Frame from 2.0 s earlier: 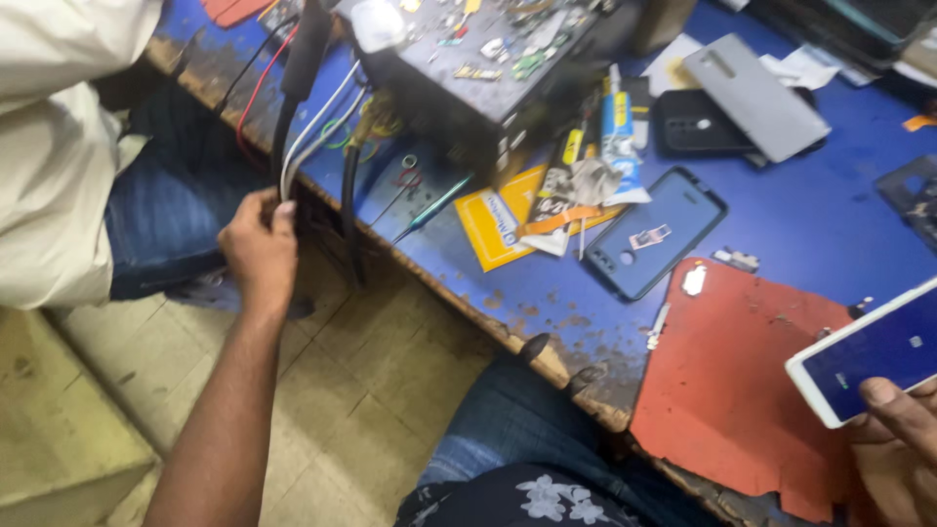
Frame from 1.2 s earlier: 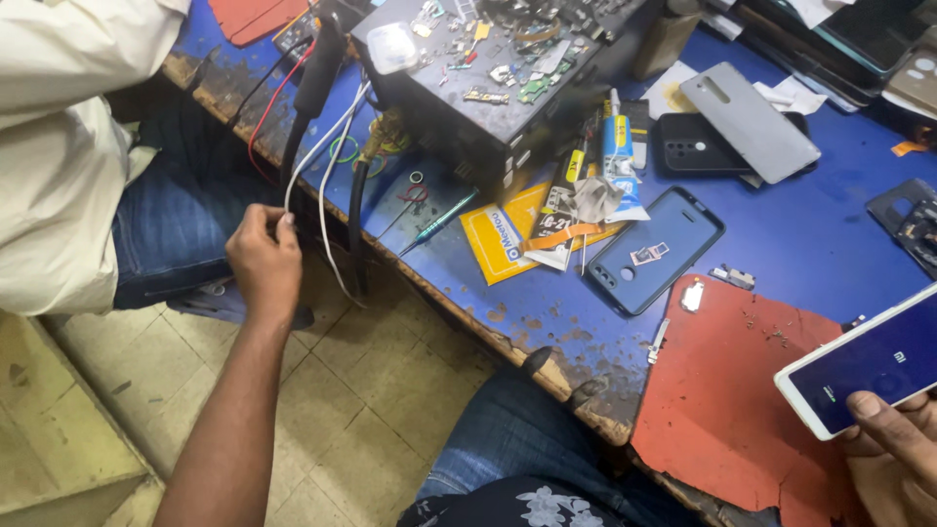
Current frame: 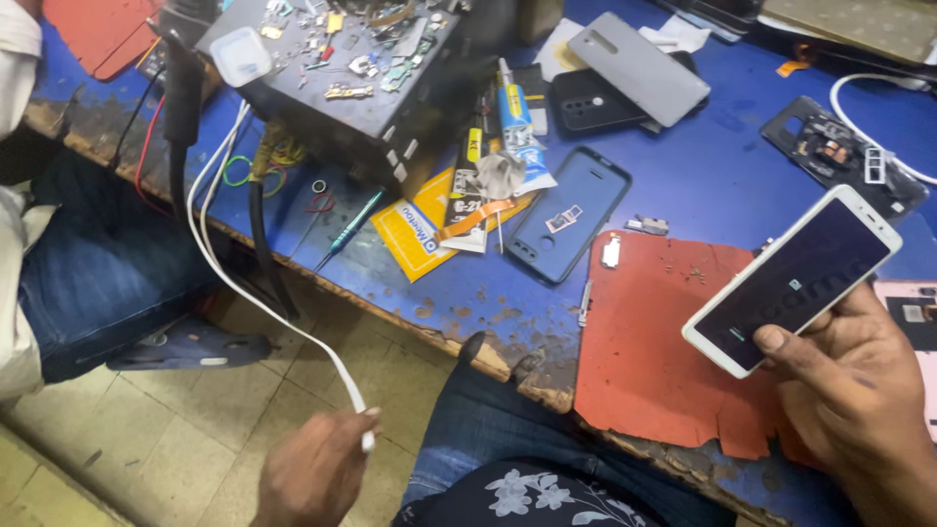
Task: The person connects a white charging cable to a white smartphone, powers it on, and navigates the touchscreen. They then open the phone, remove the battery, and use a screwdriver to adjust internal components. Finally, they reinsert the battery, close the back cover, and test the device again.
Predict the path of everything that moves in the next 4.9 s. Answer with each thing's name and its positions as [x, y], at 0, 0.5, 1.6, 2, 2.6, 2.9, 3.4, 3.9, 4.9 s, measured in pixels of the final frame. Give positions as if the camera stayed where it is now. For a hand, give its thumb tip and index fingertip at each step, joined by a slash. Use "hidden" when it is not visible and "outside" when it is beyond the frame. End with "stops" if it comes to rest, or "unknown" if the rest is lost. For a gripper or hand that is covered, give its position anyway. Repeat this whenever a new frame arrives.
white smartphone: [792, 281] [723, 249] [697, 261] [701, 270] [683, 279] [680, 275] [672, 276] [670, 281] [620, 285]
white charging cable: [242, 293] [308, 281] [317, 269] [327, 272] [338, 275] [331, 278] [330, 281] stops
left hand: [367, 436]/[366, 418] [577, 317]/[582, 296] [584, 321]/[586, 304] [587, 324]/[586, 307] [582, 338]/[577, 316] [578, 334]/[575, 330] [576, 337]/[563, 342] [577, 341]/[566, 343] [584, 355]/[583, 257]
right hand: [770, 333]/[779, 282] [719, 291]/[726, 254] [672, 294]/[687, 264] [665, 307]/[686, 279] [652, 319]/[676, 273] [647, 316]/[668, 275] [639, 316]/[656, 272] [638, 323]/[654, 284] [596, 350]/[604, 297]

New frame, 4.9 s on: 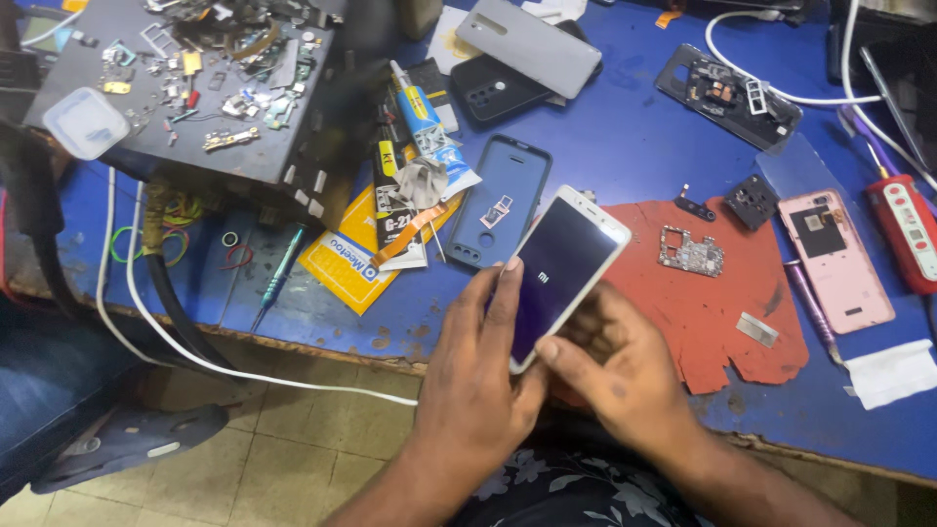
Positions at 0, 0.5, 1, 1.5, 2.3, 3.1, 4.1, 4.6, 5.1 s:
white smartphone: [553, 274] [476, 279] [466, 277] [458, 276] [459, 276] [462, 277] stops
white charging cable: [242, 375] [228, 380] stops
left hand: [539, 354]/[509, 259] [462, 322]/[491, 285] [457, 325]/[477, 284] [454, 322]/[473, 284] [458, 324]/[473, 282] [462, 326]/[475, 283] [463, 329]/[477, 288] stops
right hand: [549, 346]/[542, 287] [597, 342]/[582, 305] [601, 353]/[592, 339] [599, 356]/[588, 342] [597, 357]/[588, 346] [596, 359]/[586, 345] stops

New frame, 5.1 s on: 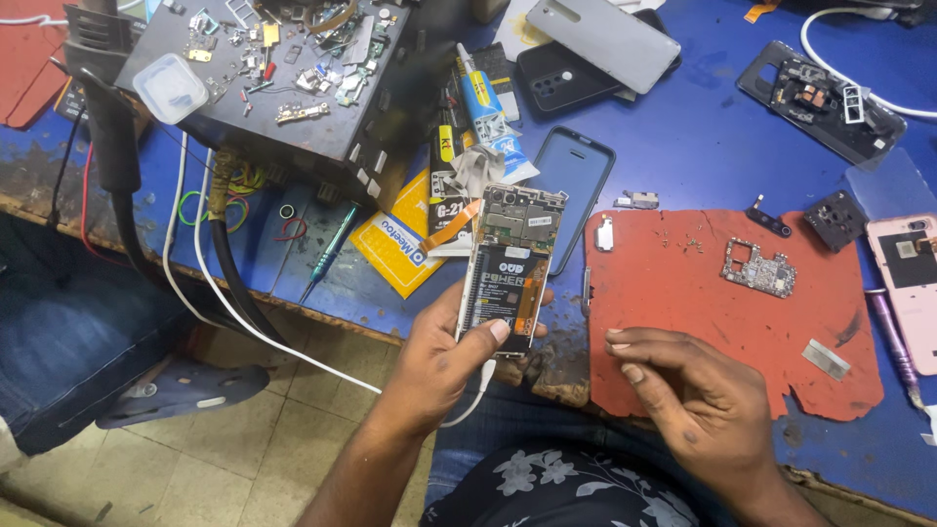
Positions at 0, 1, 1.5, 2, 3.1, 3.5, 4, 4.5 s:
white smartphone: [511, 271] [566, 285] [537, 299] [529, 270] [509, 254] [511, 253] [508, 256] [500, 256]
white charging cable: [272, 343] [279, 340] [279, 335] [277, 346] [289, 362] [295, 353] [288, 326] [282, 323]
left hand: [501, 324]/[521, 282] [511, 306]/[545, 284] [486, 278]/[560, 285] [466, 248]/[560, 247] [457, 232]/[547, 237] [461, 228]/[549, 235] [452, 236]/[541, 241] [444, 237]/[531, 240]
right hand: [634, 369]/[625, 356] [585, 337]/[582, 265] [574, 342]/[592, 254] [710, 349]/[717, 326] [645, 380]/[645, 369] [641, 377]/[635, 357] [634, 353]/[640, 328] [585, 317]/[594, 282]

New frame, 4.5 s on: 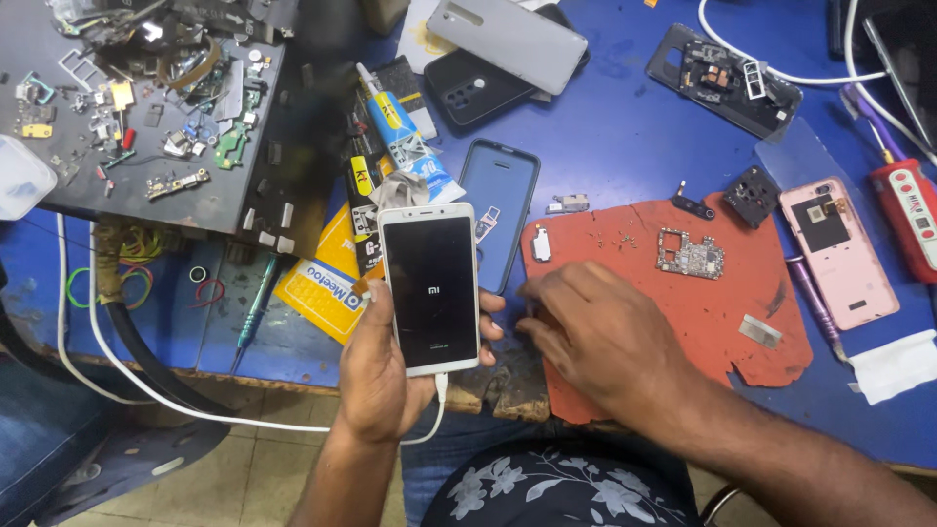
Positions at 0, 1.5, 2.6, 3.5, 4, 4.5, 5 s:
white smartphone: [432, 288] [413, 291] [439, 305] [481, 301] [482, 305] [483, 305] [492, 304]
white charging cable: [198, 414] [238, 385] [329, 381] [244, 404] [239, 408] [232, 411] [225, 411]
left hand: [369, 280]/[462, 265] [353, 286]/[453, 268] [393, 293]/[463, 275] [427, 288]/[505, 288] [427, 291]/[508, 290] [426, 291]/[506, 288] [438, 289]/[514, 303]
right hand: [527, 334]/[532, 298] [621, 371]/[562, 314] [616, 435]/[603, 413] [622, 399]/[597, 371] [618, 402]/[593, 368] [618, 401]/[591, 370] [565, 408]/[542, 352]

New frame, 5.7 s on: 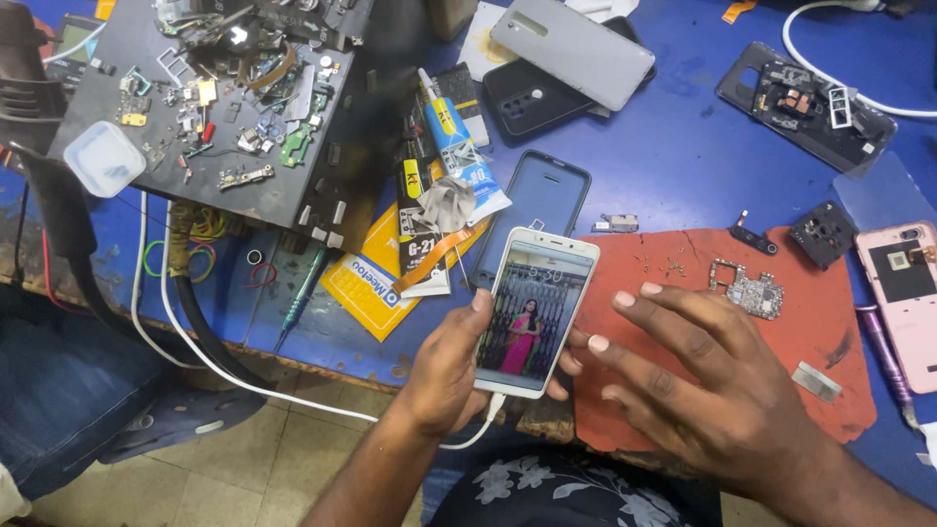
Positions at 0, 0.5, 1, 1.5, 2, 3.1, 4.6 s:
left hand: [479, 289]/[556, 307] [475, 289]/[556, 303] [475, 288]/[558, 307] [484, 294]/[547, 306] [475, 291]/[556, 308] [480, 291]/[557, 309] [485, 304]/[550, 329]
right hand: [614, 393]/[600, 343] [623, 391]/[612, 343] [623, 392]/[610, 347] [555, 435]/[526, 374] [602, 365]/[605, 290] [597, 379]/[601, 301] [553, 393]/[538, 325]

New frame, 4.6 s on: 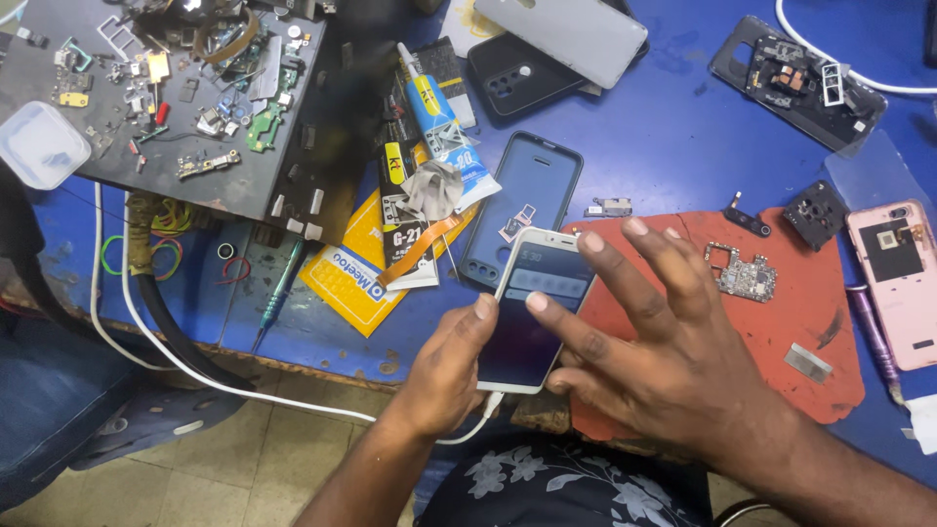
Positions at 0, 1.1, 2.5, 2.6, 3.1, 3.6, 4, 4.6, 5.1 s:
left hand: [480, 295]/[546, 318] [478, 291]/[553, 318] [470, 285]/[555, 305] [472, 284]/[555, 307] [474, 285]/[556, 302] [480, 287]/[553, 311] [477, 286]/[561, 301] [490, 298]/[568, 318] [481, 293]/[564, 318]
right hand: [554, 385]/[539, 316] [570, 379]/[565, 314] [632, 335]/[636, 276] [631, 334]/[639, 276] [632, 338]/[634, 281] [587, 391]/[571, 326] [609, 366]/[607, 298] [590, 353]/[600, 267] [599, 371]/[600, 302]

